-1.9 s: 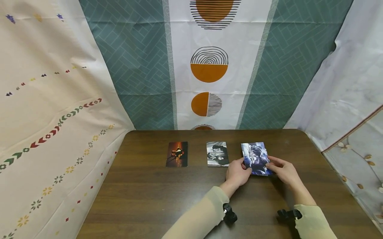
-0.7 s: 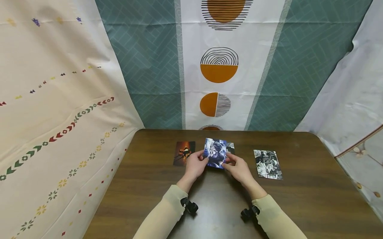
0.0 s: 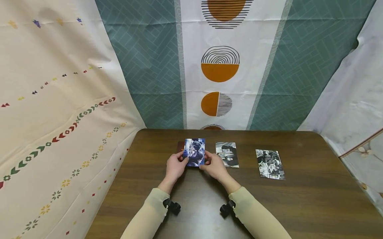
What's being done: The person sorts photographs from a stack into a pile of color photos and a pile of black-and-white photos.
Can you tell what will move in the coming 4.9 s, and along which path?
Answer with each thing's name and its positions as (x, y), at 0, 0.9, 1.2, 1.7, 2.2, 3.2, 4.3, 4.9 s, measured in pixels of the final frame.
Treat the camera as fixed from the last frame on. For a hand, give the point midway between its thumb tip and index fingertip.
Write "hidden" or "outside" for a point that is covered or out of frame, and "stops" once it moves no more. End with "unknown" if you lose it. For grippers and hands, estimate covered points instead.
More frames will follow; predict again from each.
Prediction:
blue and white color photo: (194, 152) (186, 153) stops
left hand: (185, 156) (176, 156) (177, 155) (176, 156) (176, 156) (178, 154) (249, 170) (258, 170)
right hand: (200, 159) (191, 160) (191, 160) (192, 160) (192, 159) (194, 158) (272, 162) (280, 167)

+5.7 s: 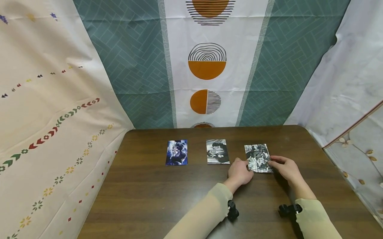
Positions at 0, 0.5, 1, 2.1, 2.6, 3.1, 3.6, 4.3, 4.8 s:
black-and-white group scene photo: (258, 158) (258, 158) (258, 158) (244, 152) (226, 149) (219, 149) (217, 150) stops
left hand: (249, 167) (249, 166) (248, 166) (233, 155) (216, 152) (209, 153) stops
right hand: (269, 160) (268, 161) (268, 161) (253, 155) (236, 152) (228, 151) (225, 152) stops

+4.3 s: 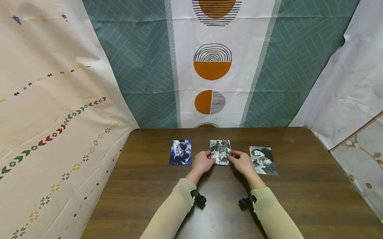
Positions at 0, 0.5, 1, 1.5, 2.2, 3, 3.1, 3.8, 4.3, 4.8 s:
left hand: (211, 155) (211, 155) (211, 155) (211, 156) (212, 156) (230, 162) (233, 163) (250, 163) stops
right hand: (229, 155) (229, 154) (229, 155) (229, 155) (231, 154) (247, 158) (251, 158) (276, 162) (274, 163) (274, 164)

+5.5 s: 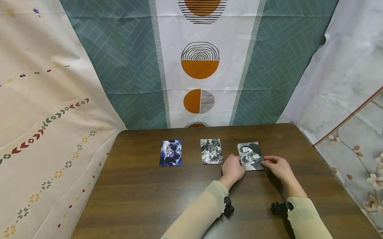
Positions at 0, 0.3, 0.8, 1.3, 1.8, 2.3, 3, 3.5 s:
black-and-white portrait photo of two people: (251, 156) (250, 156) (250, 155) (243, 153) (225, 149) (212, 148) (212, 149) hidden
left hand: (241, 161) (240, 161) (240, 159) (234, 155) (216, 152) (202, 151) (204, 156) unknown
right hand: (262, 161) (261, 162) (261, 162) (253, 159) (235, 154) (221, 154) (220, 157) unknown

